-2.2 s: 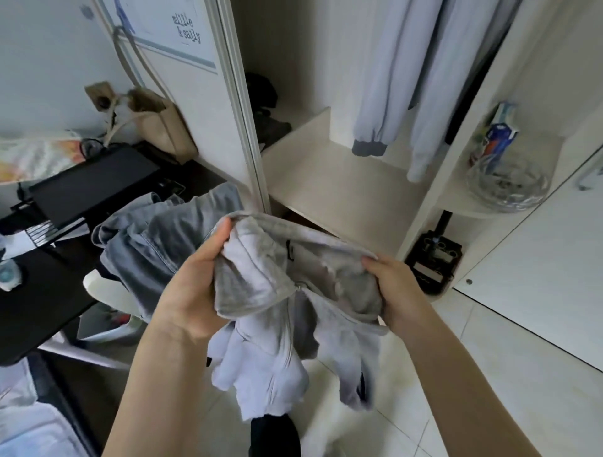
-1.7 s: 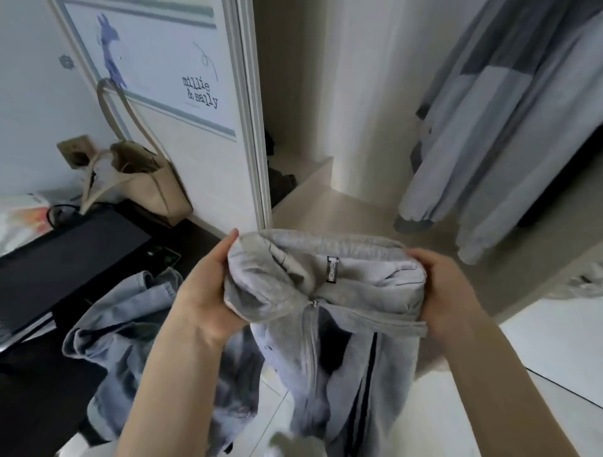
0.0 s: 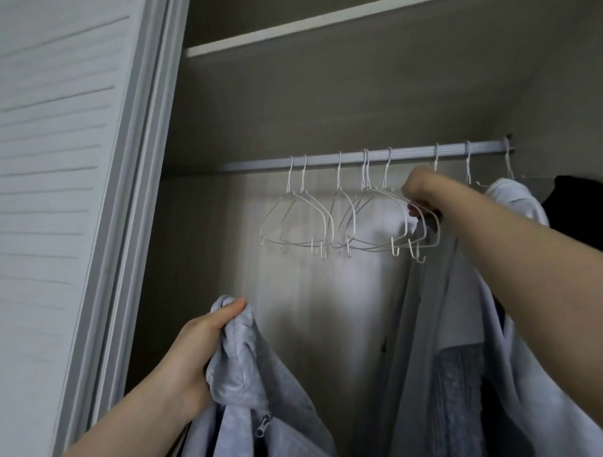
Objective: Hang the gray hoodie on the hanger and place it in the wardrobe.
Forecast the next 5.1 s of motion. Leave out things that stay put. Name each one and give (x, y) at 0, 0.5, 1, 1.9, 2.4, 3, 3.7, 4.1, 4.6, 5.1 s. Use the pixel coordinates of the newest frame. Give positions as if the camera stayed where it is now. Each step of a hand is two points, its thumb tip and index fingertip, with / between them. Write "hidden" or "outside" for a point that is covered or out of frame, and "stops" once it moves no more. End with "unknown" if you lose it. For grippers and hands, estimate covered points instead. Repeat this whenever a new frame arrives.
white wire hanger: hidden (393, 197) (430, 222) hidden hidden hidden hidden hidden hidden hidden

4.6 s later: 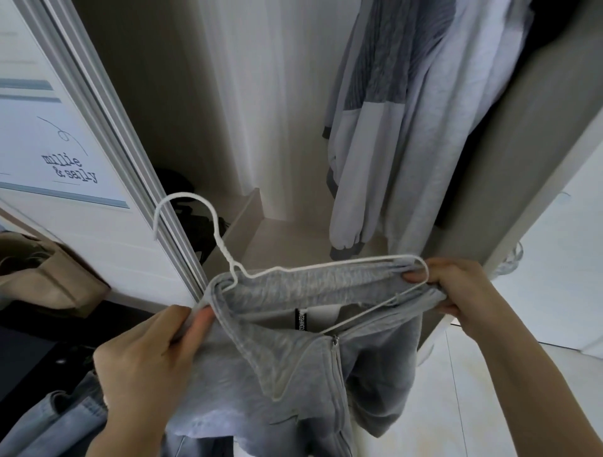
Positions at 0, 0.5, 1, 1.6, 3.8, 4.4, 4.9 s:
gray zip hoodie: (297, 372) (300, 366) (297, 360) (291, 383) outside outside outside
white wire hanger: (245, 273) (258, 290) (265, 267) (303, 276) outside outside outside
left hand: (199, 297)/(179, 346) (250, 298)/(221, 335) (281, 290)/(241, 313) (316, 301)/(280, 326) (275, 33)/outside outside outside
right hand: (407, 280)/(412, 278) (399, 258)/(415, 267) (343, 285)/(370, 291) (311, 271)/(327, 297) outside outside outside

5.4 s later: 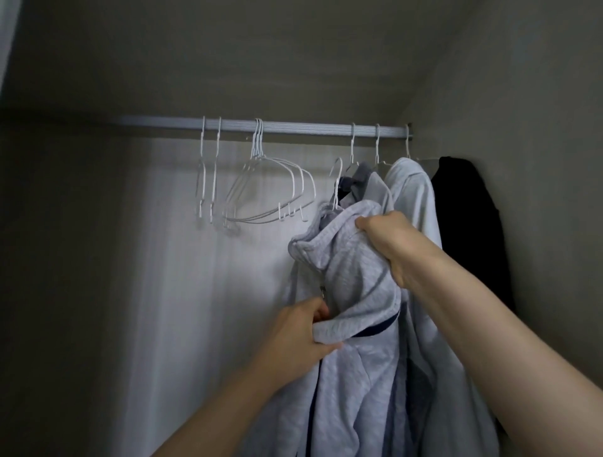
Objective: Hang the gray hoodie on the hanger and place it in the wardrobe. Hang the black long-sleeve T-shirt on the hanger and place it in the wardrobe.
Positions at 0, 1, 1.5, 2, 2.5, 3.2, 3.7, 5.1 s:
gray zip hoodie: (344, 335) (323, 257) (297, 275) (309, 298) (300, 401) hidden hidden hidden
white wire hanger: (335, 196) (326, 126) (313, 145) (319, 152) hidden hidden hidden hidden
left hand: (344, 340)/(329, 327) (312, 238)/(303, 245) (291, 260)/(289, 270) (333, 308)/(334, 291) (267, 424)/(258, 423) unknown
right hand: (361, 223)/(362, 221) (353, 138)/(359, 137) (319, 161)/(327, 158) (335, 170)/(346, 173) (321, 299)/(323, 278) unknown

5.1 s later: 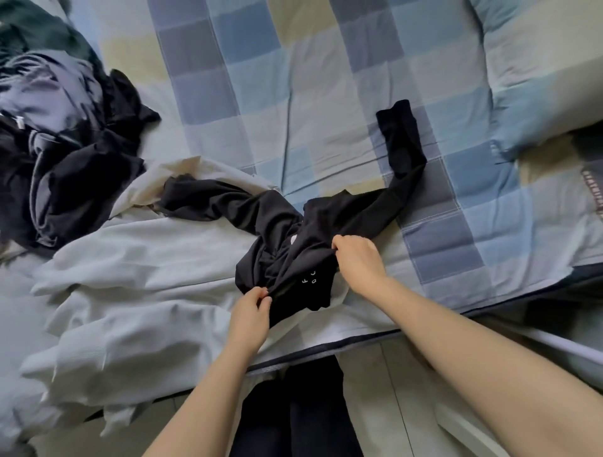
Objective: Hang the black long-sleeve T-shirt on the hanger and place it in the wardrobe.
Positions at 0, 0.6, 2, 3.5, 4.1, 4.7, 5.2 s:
left hand: (266, 297)/(273, 298) (174, 272)/(217, 311) unknown
right hand: (345, 249)/(336, 245) (452, 329)/(433, 318) unknown

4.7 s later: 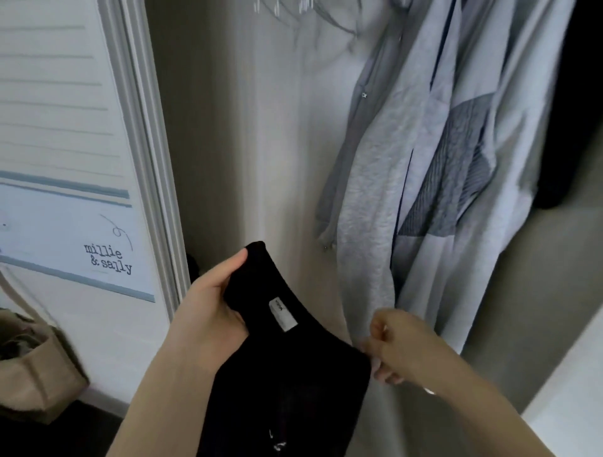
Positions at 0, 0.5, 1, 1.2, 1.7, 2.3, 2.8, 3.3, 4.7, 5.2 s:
black long-sleeve T-shirt: (283, 377) (277, 227) (278, 174) (255, 163) (251, 174) (271, 212) (278, 275) (234, 306) (268, 329) (234, 314)
white wire hanger: hidden outside outside outside outside (372, 62) (379, 190) (385, 214) (308, 183) (211, 132)
left hand: (252, 251)/(269, 257) (267, 103)/(273, 119) (272, 70)/(274, 86) (255, 69)/(260, 83) (258, 87)/(259, 101) (272, 128)/(276, 137) (277, 171)/(282, 174) (222, 187)/(212, 200) (269, 188)/(255, 212) (168, 166)/(188, 166)
right hand: (363, 338)/(379, 344) outside/(381, 17) outside outside outside (363, 120)/(392, 63) (357, 166)/(359, 174) (369, 200)/(358, 212) (339, 234)/(330, 221) (326, 303)/(332, 303)

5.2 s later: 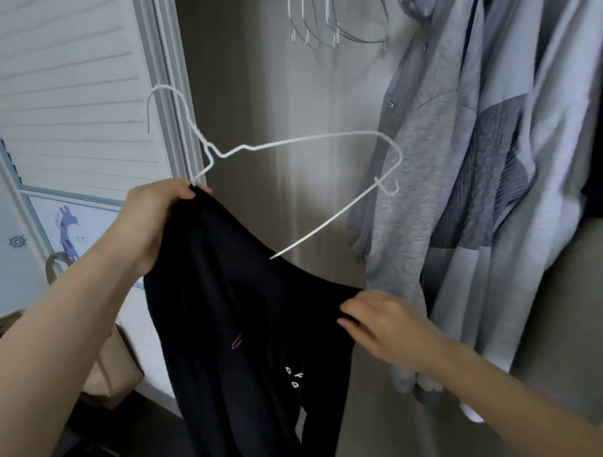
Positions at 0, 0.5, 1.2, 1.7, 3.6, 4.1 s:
black long-sleeve T-shirt: (250, 325) (261, 341) (302, 356) (295, 341) (351, 174) (370, 108)
white wire hanger: (231, 160) (231, 204) (301, 198) (285, 197) outside outside
left hand: (195, 192)/(212, 191) (203, 208)/(206, 218) (220, 213)/(212, 235) (223, 220)/(235, 222) (342, 133)/(343, 134) (361, 68)/(354, 74)
right hand: (341, 320)/(348, 319) (380, 271)/(379, 268) (396, 232)/(389, 199) (379, 229)/(374, 254) (389, 1)/(382, 1) outside

